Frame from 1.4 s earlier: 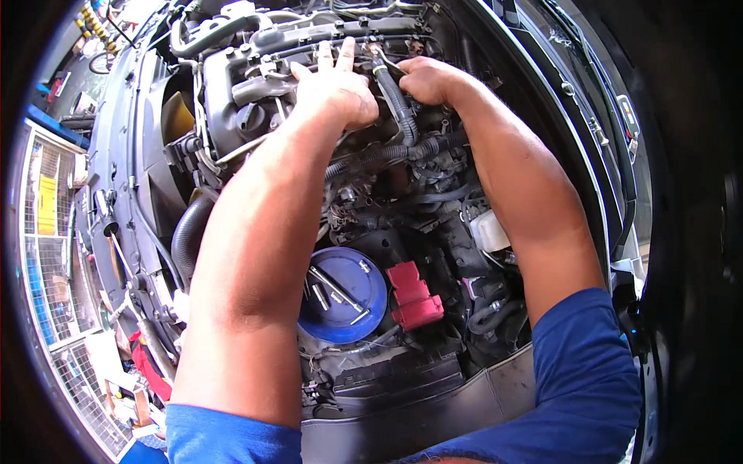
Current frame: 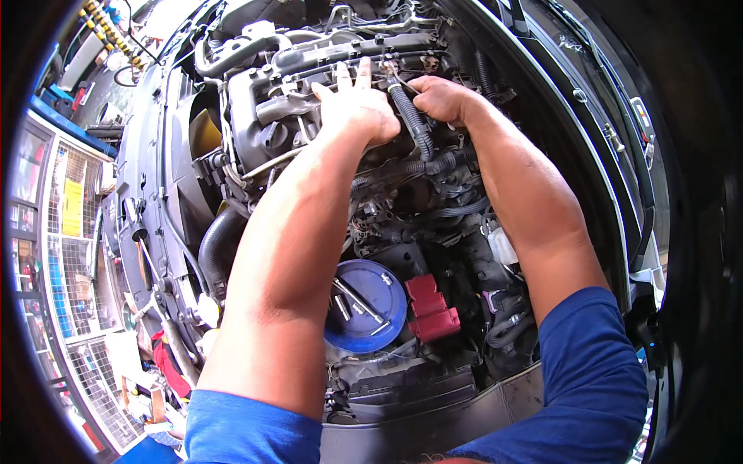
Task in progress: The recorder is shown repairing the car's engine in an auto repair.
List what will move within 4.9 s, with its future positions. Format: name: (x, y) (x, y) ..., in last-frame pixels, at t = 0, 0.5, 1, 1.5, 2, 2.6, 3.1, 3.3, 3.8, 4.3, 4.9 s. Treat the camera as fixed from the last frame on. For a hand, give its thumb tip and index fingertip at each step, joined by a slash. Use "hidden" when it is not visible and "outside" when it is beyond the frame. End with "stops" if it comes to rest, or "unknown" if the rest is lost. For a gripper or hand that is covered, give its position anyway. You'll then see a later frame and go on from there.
left hand: (382, 114)/(373, 94) (386, 117)/(376, 98) (397, 118)/(393, 98) (394, 119)/(382, 101) (399, 118)/(392, 96) (392, 120)/(381, 101) stops

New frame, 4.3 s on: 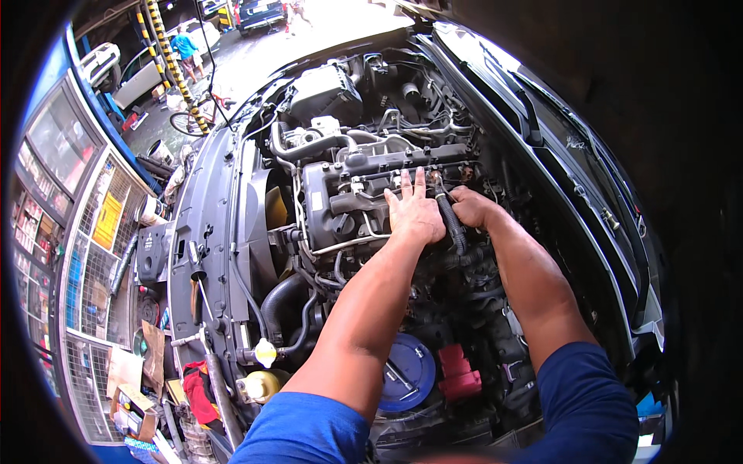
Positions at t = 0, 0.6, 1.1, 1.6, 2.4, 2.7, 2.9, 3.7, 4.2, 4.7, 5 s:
silver box-end wrench: (448, 194) (447, 194) (449, 193) (444, 193) (446, 191) (448, 194) (447, 193) (446, 192) (445, 192) (470, 198) (459, 194)
right hand: (446, 207)/(442, 204) (443, 209)/(438, 208) (445, 210)/(439, 206) (441, 210)/(436, 207) (444, 211)/(436, 210) (447, 210)/(440, 207) (443, 209)/(437, 210) (448, 209)/(437, 207) (446, 210)/(436, 206) (476, 197)/(485, 201) (473, 204)/(466, 200)

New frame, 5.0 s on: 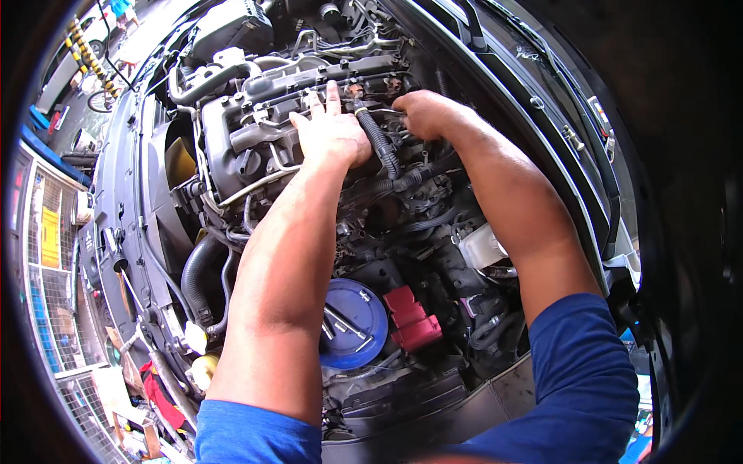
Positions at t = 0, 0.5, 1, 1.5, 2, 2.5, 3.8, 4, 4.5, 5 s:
silver box-end wrench: (389, 110) (378, 104) (381, 106) (387, 105) (384, 109) (380, 98) (382, 98) (383, 96) (383, 103) (378, 105)
right hand: (406, 121)/(398, 116) (386, 109)/(380, 103) (385, 112)/(382, 109) (394, 111)/(393, 104) (388, 116)/(385, 109) (387, 99)/(381, 91) (384, 95)/(391, 87) (385, 97)/(393, 87) (383, 101)/(394, 91) (377, 105)/(393, 98)

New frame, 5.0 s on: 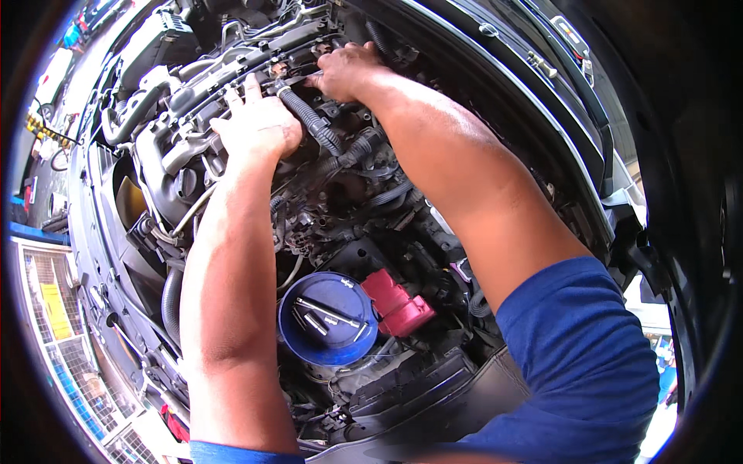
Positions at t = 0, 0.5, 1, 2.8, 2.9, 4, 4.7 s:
silver box-end wrench: (308, 79) (302, 77) (328, 60) (336, 367) stops
left hand: (276, 110)/(269, 95) (273, 117)/(267, 100) (271, 120)/(265, 102) (266, 431)/(241, 424) stops
right hand: (305, 79)/(324, 66) (303, 75)/(319, 59) (368, 67)/(367, 65) (392, 166)/(406, 151) (397, 157)/(412, 143) (424, 139)/(407, 142) (391, 165)/(382, 167)

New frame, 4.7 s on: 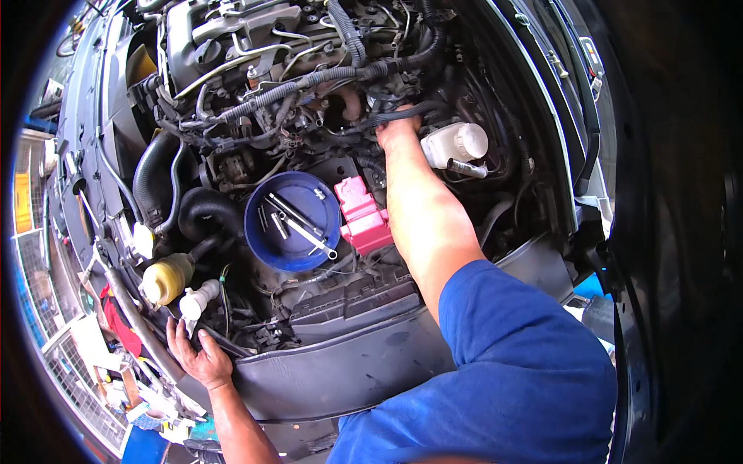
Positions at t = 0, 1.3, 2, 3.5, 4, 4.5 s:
right hand: (426, 97)/(416, 97) (445, 91)/(433, 84) (452, 91)/(437, 73) stops

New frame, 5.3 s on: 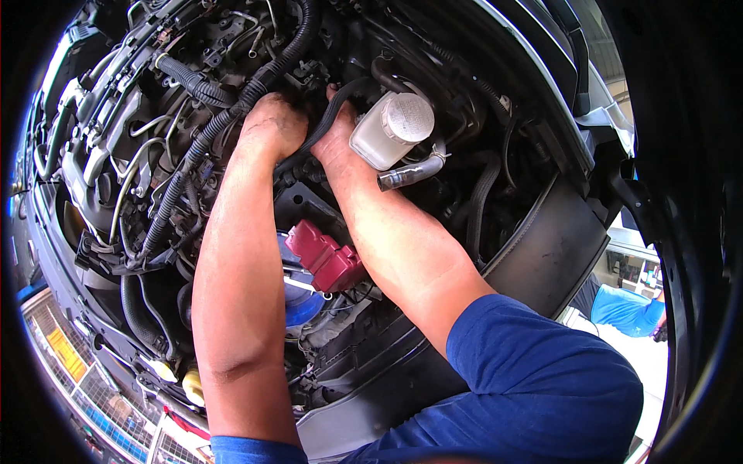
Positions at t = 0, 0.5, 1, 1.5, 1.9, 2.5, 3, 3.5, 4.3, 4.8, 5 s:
left hand: (304, 109)/(303, 103) (306, 107)/(306, 100) (307, 103)/(305, 96) (306, 98)/(303, 97) (300, 110)/(292, 102) (320, 99)/(308, 85) (323, 92)/(305, 79) (319, 99)/(306, 83) (283, 409)/(270, 405) (298, 409)/(283, 403) (296, 407)/(282, 400)
right hand: (333, 79)/(311, 70) (335, 77)/(312, 69) (332, 78)/(309, 68) (339, 75)/(315, 64) (338, 75)/(315, 67) (334, 77)/(313, 66) (333, 78)/(315, 66) (336, 82)/(318, 71) (343, 79)/(331, 89) stops

